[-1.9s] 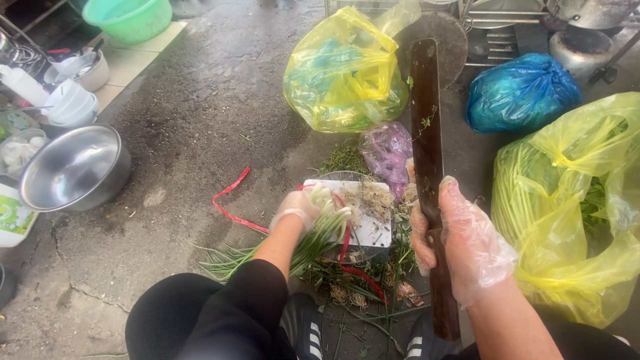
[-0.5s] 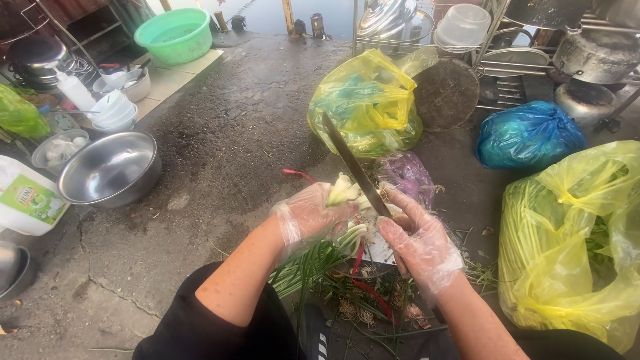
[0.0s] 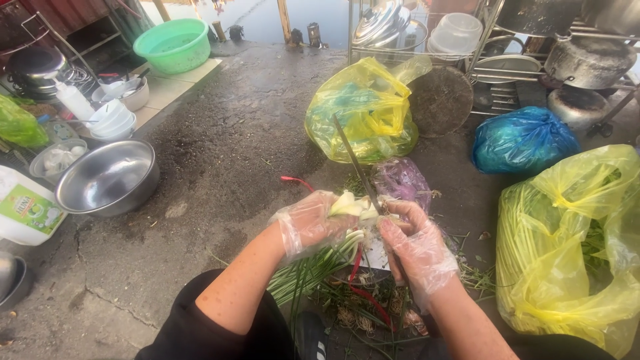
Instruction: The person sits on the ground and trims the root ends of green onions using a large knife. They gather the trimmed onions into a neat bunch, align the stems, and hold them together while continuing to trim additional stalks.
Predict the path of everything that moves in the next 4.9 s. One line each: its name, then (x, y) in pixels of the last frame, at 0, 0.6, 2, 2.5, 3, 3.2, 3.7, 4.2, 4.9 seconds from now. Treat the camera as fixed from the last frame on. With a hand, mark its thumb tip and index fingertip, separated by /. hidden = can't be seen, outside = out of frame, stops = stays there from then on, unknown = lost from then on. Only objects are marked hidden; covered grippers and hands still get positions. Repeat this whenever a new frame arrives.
large knife with wooden handle: (376, 203) (456, 206) (434, 201) (376, 210) (385, 197) (388, 198) (377, 200) (376, 198) (411, 231)
bunch of green onions: (325, 232) (237, 216) (296, 244) (315, 233) (325, 231) (327, 231) (327, 230) (328, 234) (336, 250)
left hand: (356, 224)/(346, 231) (292, 211)/(291, 218) (317, 222)/(315, 219) (341, 215)/(343, 207) (353, 207)/(358, 206) (361, 206)/(366, 195) (365, 209)/(371, 196) (369, 216)/(372, 208) (369, 228)/(371, 218)
right hand: (381, 220)/(380, 211) (461, 191)/(442, 238) (440, 195)/(420, 205) (384, 220)/(367, 191) (388, 206)/(383, 235) (392, 208)/(382, 196) (379, 220)/(388, 180) (381, 219)/(386, 185) (402, 192)/(395, 198)

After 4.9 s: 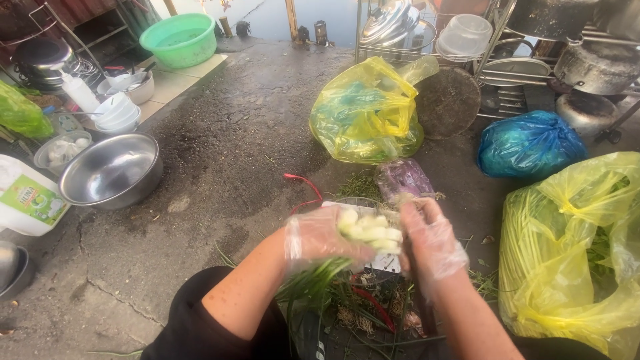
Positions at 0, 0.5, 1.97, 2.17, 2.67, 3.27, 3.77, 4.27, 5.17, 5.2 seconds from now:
large knife with wooden handle: (412, 240) (453, 210) (354, 233) (345, 234) (401, 227) (384, 230) (383, 228) (374, 244) (362, 219) (366, 217)
bunch of green onions: (335, 258) (257, 225) (284, 236) (289, 244) (304, 247) (311, 254) (308, 252) (314, 251) (318, 255) (317, 257)
left hand: (369, 236)/(371, 226) (296, 222)/(291, 224) (317, 224)/(301, 219) (319, 228)/(306, 229) (332, 229)/(328, 222) (339, 228)/(350, 235) (348, 240)/(346, 224) (342, 226)/(353, 230) (361, 256)/(358, 238) (362, 258)/(354, 239)
right hand: (404, 200)/(397, 205) (457, 198)/(441, 241) (359, 223)/(351, 208) (347, 228)/(349, 205) (402, 204)/(383, 247) (394, 227)/(391, 267) (394, 230)/(379, 253) (373, 252)/(369, 209) (363, 233)/(376, 218) (366, 230)/(380, 217)

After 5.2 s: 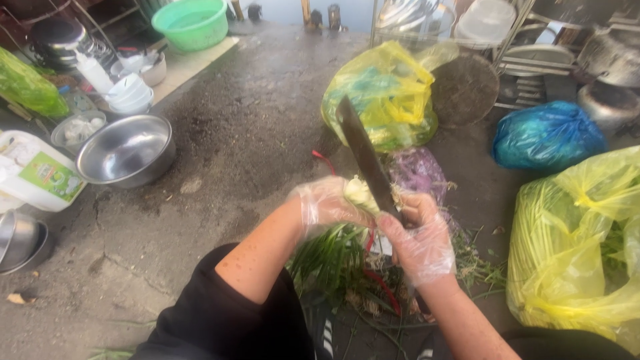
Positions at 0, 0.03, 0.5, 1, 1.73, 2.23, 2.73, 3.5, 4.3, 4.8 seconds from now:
large knife with wooden handle: (383, 198) (387, 196) (460, 197) (459, 188) (435, 197) (449, 196) (422, 203) (410, 203) (429, 189) (411, 205)
bunch of green onions: (338, 232) (337, 234) (280, 201) (314, 248) (298, 225) (312, 248) (313, 218) (345, 237) (369, 231) (348, 220)
left hand: (381, 233)/(378, 217) (382, 235)/(374, 218) (308, 200)/(311, 211) (337, 235)/(352, 242) (334, 202)/(330, 219) (354, 226)/(347, 241) (340, 182)/(345, 180) (368, 183)/(356, 194) (382, 206)/(382, 183) (364, 180)/(389, 175)
right hand: (384, 211)/(396, 198) (388, 208)/(401, 196) (460, 200)/(468, 171) (459, 194)/(447, 176) (438, 200)/(427, 188) (450, 200)/(435, 183) (434, 199)/(414, 228) (425, 213)/(399, 220) (443, 206)/(412, 207) (429, 220)/(402, 181)

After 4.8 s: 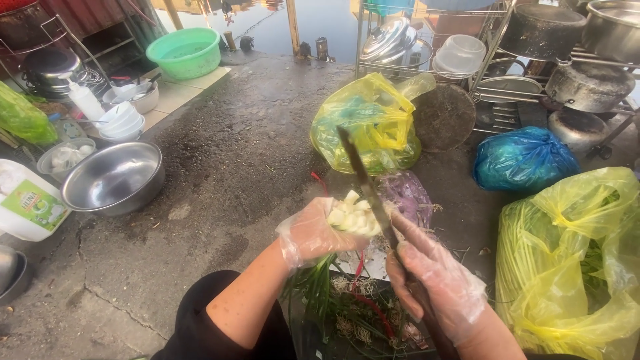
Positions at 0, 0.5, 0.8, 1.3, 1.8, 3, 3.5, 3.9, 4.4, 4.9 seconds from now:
large knife with wooden handle: (388, 232) (396, 224) (405, 221) (414, 215) (420, 216) (397, 229) (416, 228) (398, 238) (394, 259) (378, 244)
bunch of green onions: (332, 246) (339, 259) (345, 246) (358, 261) (350, 256) (335, 231) (336, 227) (331, 225) (326, 238) (287, 233)
left hand: (346, 207)/(370, 202) (369, 228)/(382, 212) (360, 208)/(371, 206) (388, 236)/(385, 222) (384, 237)/(381, 219) (364, 220)/(366, 221) (355, 208)/(367, 195) (349, 209)/(344, 203) (347, 216)/(365, 221) (321, 208)/(308, 202)
right hand: (403, 247)/(380, 208) (405, 234)/(390, 211) (414, 233)/(395, 211) (430, 237)/(398, 265) (430, 234)/(409, 261) (399, 239)/(393, 213) (424, 229)/(411, 228) (400, 252)/(391, 211) (382, 235)/(378, 221) (365, 236)/(386, 236)

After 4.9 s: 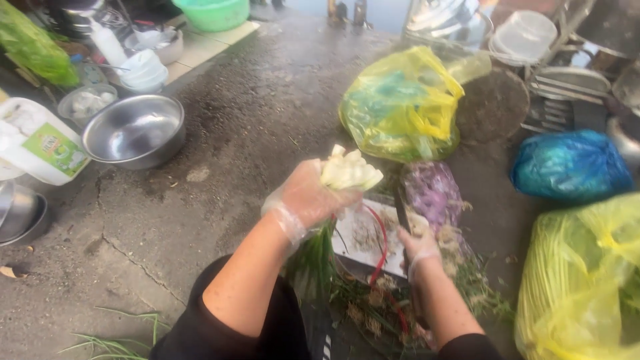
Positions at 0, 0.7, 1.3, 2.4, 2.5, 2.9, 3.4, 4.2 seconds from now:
large knife with wooden handle: (406, 235) hidden hidden (447, 303) stops
bunch of green onions: (325, 218) (381, 221) (446, 251) (417, 258) (417, 258) (418, 268) (417, 267) (408, 257)
left hand: (368, 197)/(350, 186) (406, 175)/(390, 161) (507, 233)/(481, 214) (477, 262)/(467, 227) (470, 265)/(462, 231) (469, 279)/(461, 242) (468, 284)/(464, 251) (465, 267)/(455, 238)
right hand: (394, 225)/(414, 228) (392, 230)/(395, 201) (466, 252)/(478, 235) (480, 217)/(497, 209) (485, 214)/(500, 213) (488, 228)/(494, 215) (492, 232)/(491, 228) (526, 211)/(523, 201)

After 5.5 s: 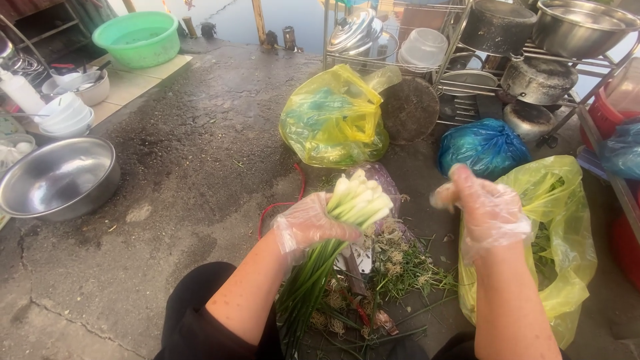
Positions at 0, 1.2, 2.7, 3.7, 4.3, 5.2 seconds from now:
bunch of green onions: (328, 245) (358, 237) (356, 238) (330, 237) (331, 228) (343, 222)
left hand: (363, 240)/(368, 213) (384, 214)/(369, 198) (377, 217)/(367, 208) (363, 228)/(353, 212) (355, 213)/(344, 201) (351, 216)/(339, 207)
right hand: (449, 174)/(444, 196) (375, 188)/(381, 184) (373, 194)/(386, 191) (387, 191)/(397, 191) (400, 200)/(405, 204) (383, 212)/(387, 208)

